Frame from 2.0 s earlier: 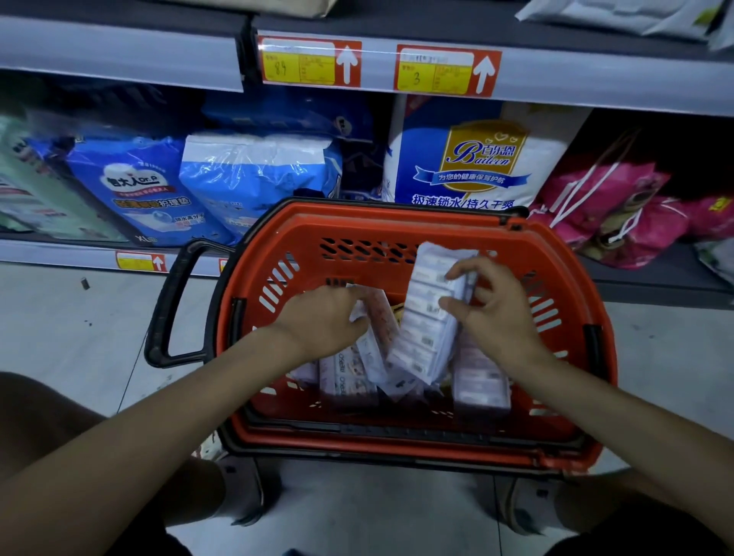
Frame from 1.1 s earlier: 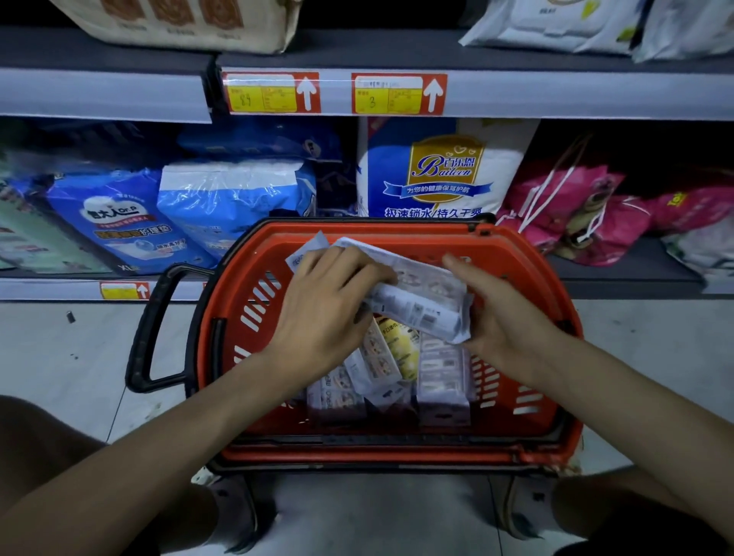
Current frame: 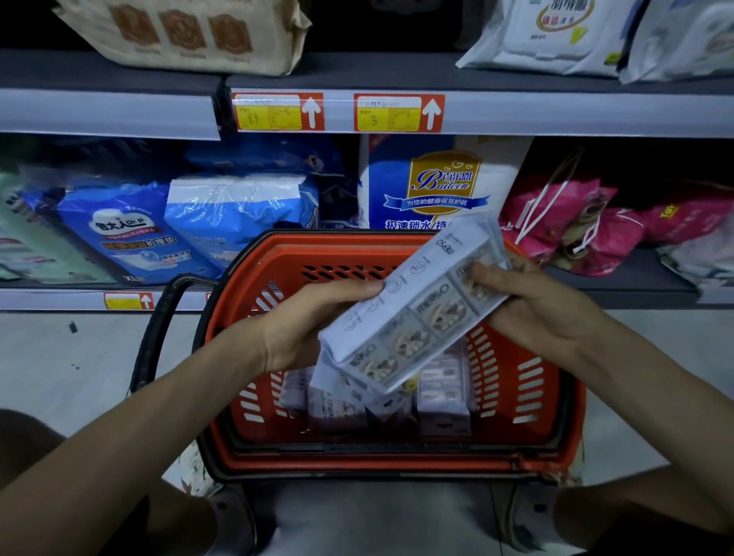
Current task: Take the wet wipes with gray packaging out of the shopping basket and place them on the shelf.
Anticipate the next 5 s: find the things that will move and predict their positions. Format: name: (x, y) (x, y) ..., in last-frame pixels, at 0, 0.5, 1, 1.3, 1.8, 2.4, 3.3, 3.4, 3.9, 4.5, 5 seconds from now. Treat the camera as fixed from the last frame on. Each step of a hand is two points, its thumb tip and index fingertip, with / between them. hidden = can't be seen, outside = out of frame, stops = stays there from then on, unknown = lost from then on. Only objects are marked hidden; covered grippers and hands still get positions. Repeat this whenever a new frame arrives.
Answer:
gray wet wipes multipack: (415, 307) (396, 235) (335, 98) outside outside outside outside stops
gray wet wipes multipack: (388, 401) (388, 401) (388, 401) (388, 401) (388, 401) (388, 401) (388, 401) (388, 401) (388, 401) (417, 338) (420, 341)
left hand: (391, 296)/(408, 310) (410, 283)/(378, 217) (331, 96)/(298, 51) outside unknown
right hand: (475, 290)/(450, 260) (417, 292)/(418, 238) (333, 270)/(361, 79) unknown

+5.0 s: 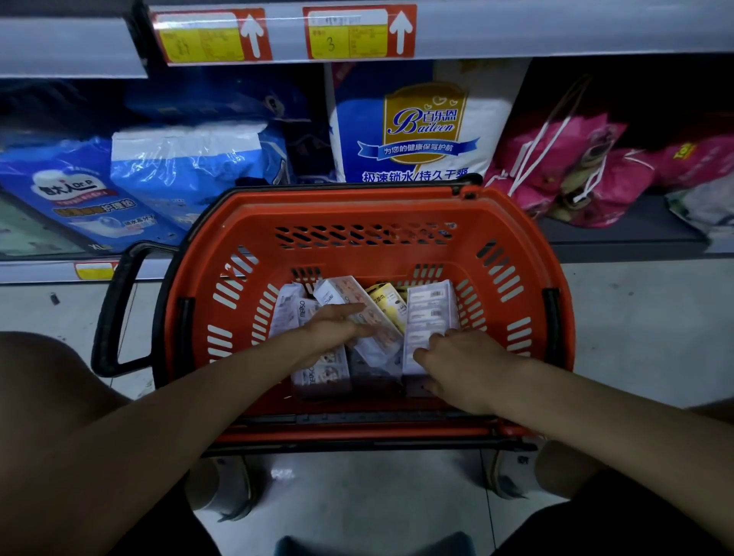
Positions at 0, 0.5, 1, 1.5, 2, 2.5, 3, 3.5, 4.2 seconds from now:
gray wet wipes multipack: (360, 318) (345, 318) (378, 266) (415, 269) (365, 236) (318, 223) (299, 111) hidden hidden
left hand: (378, 328)/(364, 304) (346, 309)/(348, 300) (378, 272)/(356, 210) (323, 249)/(333, 234) (370, 244)/(368, 230) (292, 197)/(347, 210) (298, 145)/(320, 101) unknown
right hand: (424, 375)/(418, 351) (395, 354)/(392, 313) (364, 328)/(369, 294) (409, 267)/(395, 259) (370, 269)/(361, 233) (344, 312)/(333, 250) (321, 254)/(332, 100) unknown

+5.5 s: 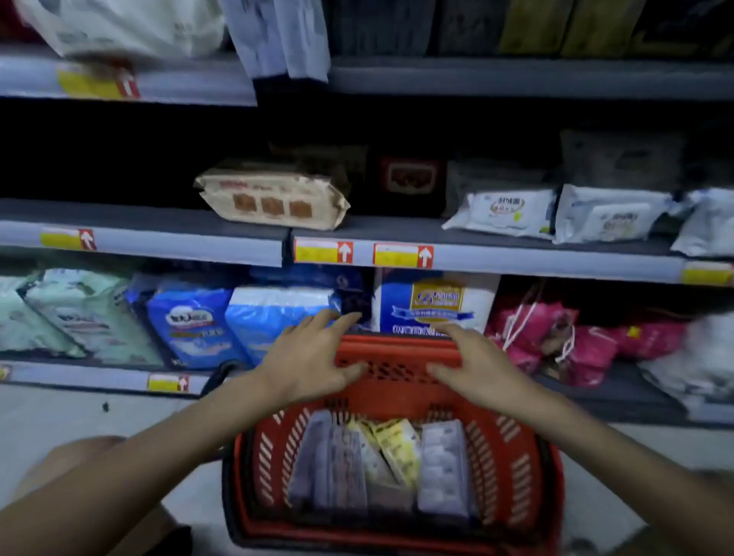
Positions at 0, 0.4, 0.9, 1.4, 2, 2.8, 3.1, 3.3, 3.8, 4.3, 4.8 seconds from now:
gray wet wipes multipack: (444, 468) (444, 468) (440, 466) (437, 451) (397, 397) (365, 355) (365, 322) (369, 300) (393, 156) outside outside
left hand: (369, 363)/(358, 308) (377, 417)/(369, 376) (377, 426)/(374, 398) (374, 432)/(373, 403) (393, 384)/(386, 395) (346, 336)/(382, 347) (358, 307)/(375, 314) (366, 288)/(365, 294) (378, 264)/(391, 175) outside outside/(315, 23)
right hand: (423, 369)/(432, 334) (432, 462)/(451, 434) (440, 474)/(464, 463) (428, 461)/(439, 465) (404, 412)/(408, 408) (382, 442)/(384, 377) (391, 395)/(385, 341) (399, 366)/(391, 308) (401, 255)/(420, 175) outside (347, 17)/(353, 9)

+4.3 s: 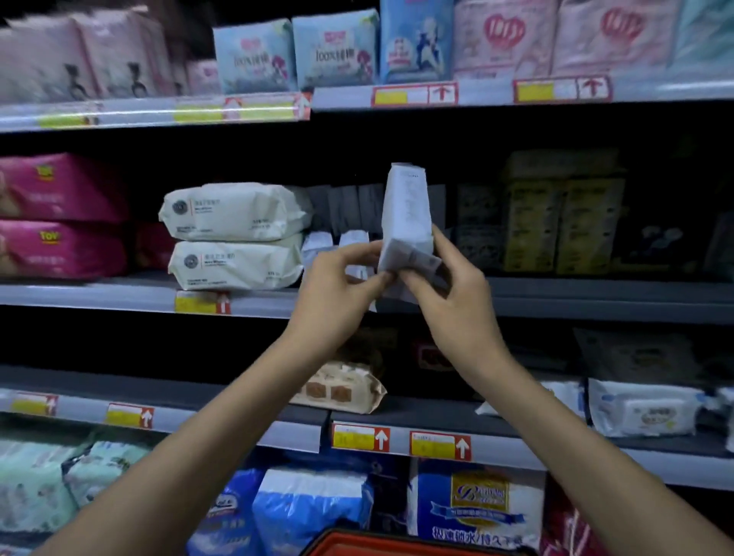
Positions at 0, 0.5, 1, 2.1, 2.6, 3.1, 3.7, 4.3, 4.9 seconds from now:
gray wet wipes multipack: (407, 224) (392, 261) (394, 271) hidden hidden hidden hidden hidden hidden
left hand: (388, 274)/(397, 255) (377, 274)/(371, 285) (389, 326)/(381, 280) outside outside outside outside outside outside
right hand: (404, 272)/(421, 222) (393, 281)/(396, 272) (402, 313)/(411, 279) outside outside outside outside outside outside

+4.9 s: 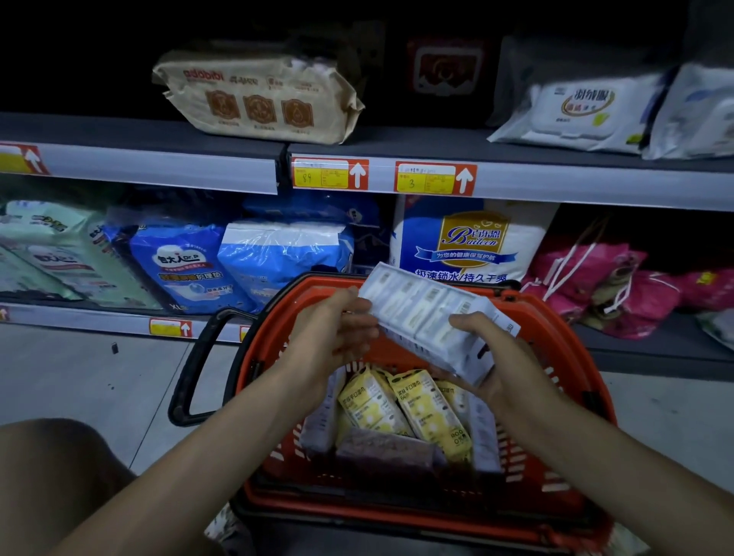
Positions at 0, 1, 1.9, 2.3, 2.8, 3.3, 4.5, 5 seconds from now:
gray wet wipes multipack: (434, 320) (496, 103) outside outside outside stops
gray wet wipes multipack: (484, 433) (484, 433) (484, 433) (484, 433) (484, 433) (484, 433) (500, 426) (470, 402)
left hand: (358, 289)/(374, 305) (459, 100)/(471, 82) outside outside (433, 170)/(403, 60) (424, 388)/(410, 339) (506, 440)/(474, 433) (437, 396)/(419, 401)
right hand: (449, 320)/(450, 306) (505, 254)/(553, 99) outside outside (466, 189)/(512, 76) (494, 413)/(484, 355) (532, 400)/(514, 382) (531, 377)/(505, 353)

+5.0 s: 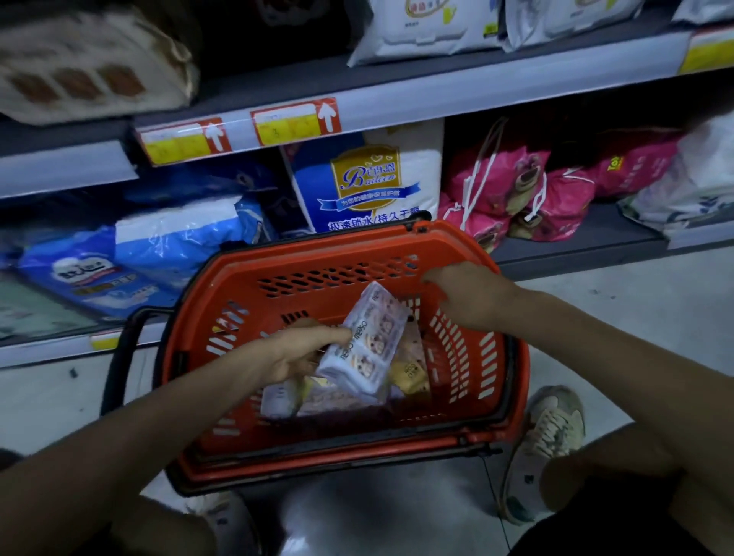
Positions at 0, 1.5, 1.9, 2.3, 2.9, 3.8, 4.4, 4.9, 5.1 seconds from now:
gray wet wipes multipack: (366, 340) (325, 258) (252, 250) (218, 221) outside hidden hidden outside outside
left hand: (360, 341)/(353, 349) (316, 272)/(324, 252) (301, 258)/(318, 246) (257, 232)/(294, 221) (191, 50)/(259, 52) unknown
right hand: (446, 301)/(423, 285) (372, 265)/(359, 250) (338, 261)/(324, 232) (300, 302)/(300, 208) (301, 232)/(265, 12) unknown

